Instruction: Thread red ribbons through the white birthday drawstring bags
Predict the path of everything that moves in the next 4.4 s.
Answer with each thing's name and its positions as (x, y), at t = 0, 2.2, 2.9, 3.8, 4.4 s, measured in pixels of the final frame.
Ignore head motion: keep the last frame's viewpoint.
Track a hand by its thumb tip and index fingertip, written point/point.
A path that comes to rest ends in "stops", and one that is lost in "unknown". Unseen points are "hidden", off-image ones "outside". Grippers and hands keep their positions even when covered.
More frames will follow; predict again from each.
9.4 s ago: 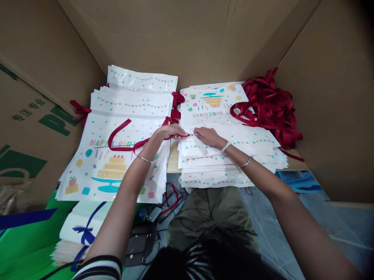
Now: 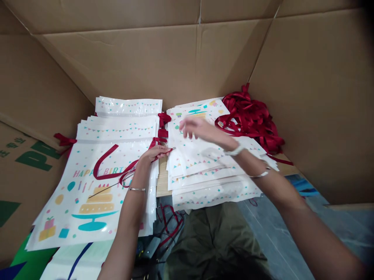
right hand: (183, 128)/(180, 130) (182, 150)/(186, 153) (181, 150)/(183, 154) stops

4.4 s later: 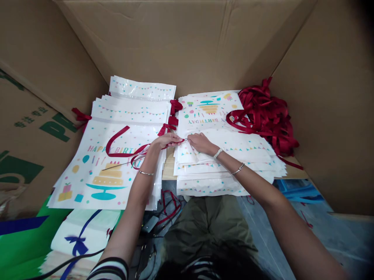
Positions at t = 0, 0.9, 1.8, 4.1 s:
right hand: (188, 140)/(188, 143) (190, 141)/(189, 143) (189, 140)/(189, 143) (194, 148)/(191, 141)

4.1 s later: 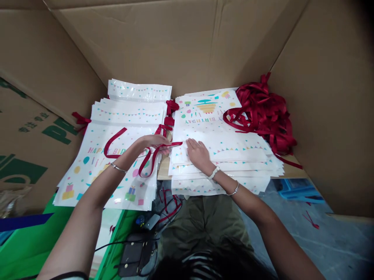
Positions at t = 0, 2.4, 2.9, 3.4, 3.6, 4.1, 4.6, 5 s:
red satin ribbon: hidden (113, 155) (114, 157) (140, 154) (147, 157) (149, 157) (149, 158) (137, 160)
thin metal threading rod: hidden (146, 146) (150, 145) (165, 141) hidden hidden hidden hidden
right hand: (188, 148)/(186, 141) (187, 147)/(184, 139) (187, 147)/(184, 138) (185, 147)/(181, 137) (183, 145)/(180, 135) (199, 144)/(197, 136) (196, 143)/(194, 136) (193, 146)/(192, 137)

